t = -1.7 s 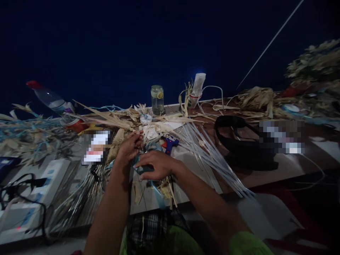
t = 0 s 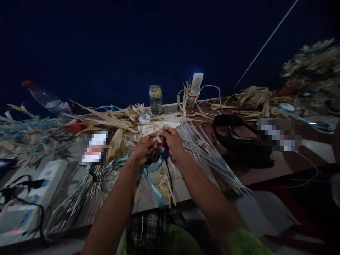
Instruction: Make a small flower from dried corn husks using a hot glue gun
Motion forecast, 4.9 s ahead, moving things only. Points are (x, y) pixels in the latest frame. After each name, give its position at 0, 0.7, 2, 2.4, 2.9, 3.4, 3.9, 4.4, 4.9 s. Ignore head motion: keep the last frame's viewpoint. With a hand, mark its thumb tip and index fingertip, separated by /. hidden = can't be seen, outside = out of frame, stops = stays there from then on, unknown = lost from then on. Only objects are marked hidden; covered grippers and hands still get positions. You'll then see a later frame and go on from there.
long pale corn husk: hidden hidden (164, 126) (156, 126) (154, 151) (156, 154) (165, 158) (154, 127) (169, 127)
small corn husk flower piece: (158, 134) (135, 133) (137, 132) (137, 134) (144, 134) hidden hidden hidden hidden
left hand: (157, 139)/(159, 135) (135, 132)/(135, 132) (136, 132)/(138, 132) (137, 132)/(139, 133) (142, 134)/(146, 133) (149, 138)/(145, 138) (151, 137)/(150, 139) (133, 129)/(130, 135) (151, 136)/(147, 136)
right hand: (161, 130)/(162, 132) (161, 138)/(158, 128) (168, 119)/(166, 118) (162, 124)/(160, 120) (150, 144)/(150, 137) (149, 138)/(151, 143) (153, 141)/(156, 145) (165, 128)/(160, 129) (160, 131)/(159, 131)

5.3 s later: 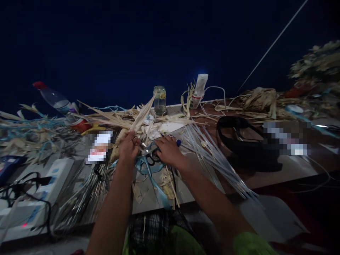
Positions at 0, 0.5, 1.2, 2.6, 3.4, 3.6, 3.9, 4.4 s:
black-handled scissors: (151, 157) (151, 157) (150, 156) (153, 152) (151, 150) (152, 150) (160, 137) (156, 141)
long pale corn husk: (142, 115) (149, 114) (151, 116) (159, 124) (147, 113) (155, 113) (150, 111) (158, 116)
left hand: (135, 130)/(131, 134) (137, 130)/(133, 134) (139, 131)/(134, 134) (143, 134)/(138, 135) (143, 132)/(141, 134) (145, 132)/(144, 134) (141, 130)/(139, 134) (143, 130)/(139, 133)
right hand: (157, 150)/(155, 145) (157, 142)/(153, 139) (153, 156)/(153, 154) (155, 139)/(156, 141) (152, 151)/(147, 144) (150, 153)/(146, 145) (157, 138)/(155, 136) (149, 147)/(152, 142)

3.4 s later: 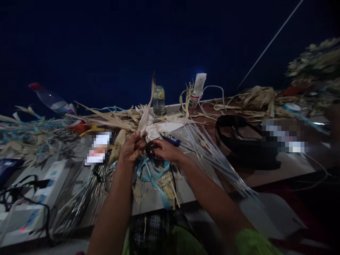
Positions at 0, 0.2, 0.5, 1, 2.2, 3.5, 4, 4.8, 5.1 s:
black-handled scissors: (151, 150) (152, 150) (159, 137) (155, 142) hidden (149, 154) stops
long pale corn husk: (146, 113) (154, 113) (149, 112) (157, 117) (162, 119) (154, 146) (153, 145) (155, 145) (159, 151)
left hand: (142, 132)/(140, 134) (144, 132)/(143, 135) (140, 130)/(138, 134) (142, 130)/(138, 134) (143, 131)/(138, 134) (129, 129)/(130, 132) (128, 129)/(130, 132) (131, 129)/(132, 134) (135, 130)/(134, 129)
right hand: (151, 151)/(147, 144) (150, 154)/(145, 145) (156, 139)/(154, 137) (149, 148)/(151, 143) unknown

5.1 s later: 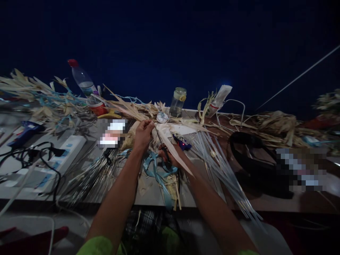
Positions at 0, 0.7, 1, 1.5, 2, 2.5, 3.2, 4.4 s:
black-handled scissors: (163, 149) (163, 148) (164, 142) (162, 145) (177, 137) (185, 135) (169, 143) (167, 143)
small corn husk petal: hidden (153, 125) (152, 122) (155, 125) (163, 130) (173, 137) (164, 130) (162, 129)
left hand: (154, 123)/(152, 123) (155, 123)/(154, 123) (151, 121)/(150, 123) (154, 123)/(154, 127) (164, 128)/(159, 127) (173, 134)/(170, 136) (166, 129)/(161, 128) (164, 129)/(159, 130)
right hand: (158, 153)/(158, 149) (159, 151)/(161, 153) (161, 148)/(160, 149) (158, 151)/(157, 149) (167, 142)/(170, 135) (174, 138)/(180, 133) (161, 147)/(163, 143) (162, 147)/(163, 148)

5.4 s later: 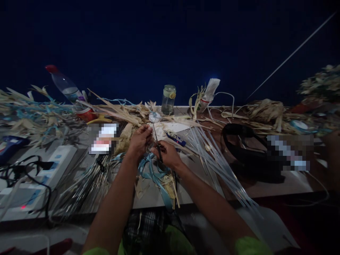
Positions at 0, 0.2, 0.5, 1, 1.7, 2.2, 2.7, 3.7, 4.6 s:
black-handled scissors: (158, 145) (158, 145) (158, 145) (161, 142) (161, 146) (156, 151) (158, 158) stops
small corn husk petal: (152, 129) (152, 129) (153, 129) (151, 127) (147, 124) (147, 125) (149, 126) (155, 125) (150, 122)
left hand: (154, 128)/(149, 128) (155, 128)/(150, 129) (155, 129)/(150, 129) (152, 127)/(147, 128) (149, 127)/(146, 121) (148, 127)/(144, 125) (150, 128)/(149, 126) (149, 127)/(155, 125) (151, 128)/(149, 128)
right hand: (152, 151)/(154, 148) (152, 150)/(154, 148) (152, 149)/(154, 149) (154, 146)/(157, 145) (156, 153)/(163, 150) (156, 160)/(158, 151) unknown

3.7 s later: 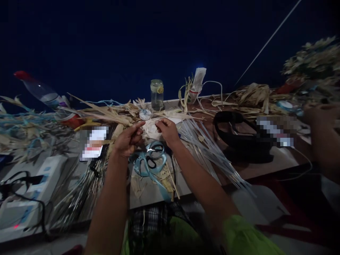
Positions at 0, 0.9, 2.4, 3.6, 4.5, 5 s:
small corn husk petal: (144, 124) (139, 121) (133, 122) (135, 121) (137, 122) (140, 123)
left hand: (138, 126)/(145, 123) (140, 127)/(138, 127) (135, 127)/(133, 126) (137, 127)/(135, 127) (139, 128)/(137, 127) (142, 129)/(139, 127)
right hand: (156, 122)/(157, 127) (157, 123)/(155, 128) (152, 141)/(151, 141) (156, 147)/(155, 147) (159, 141)/(156, 136) (162, 133)/(159, 129)

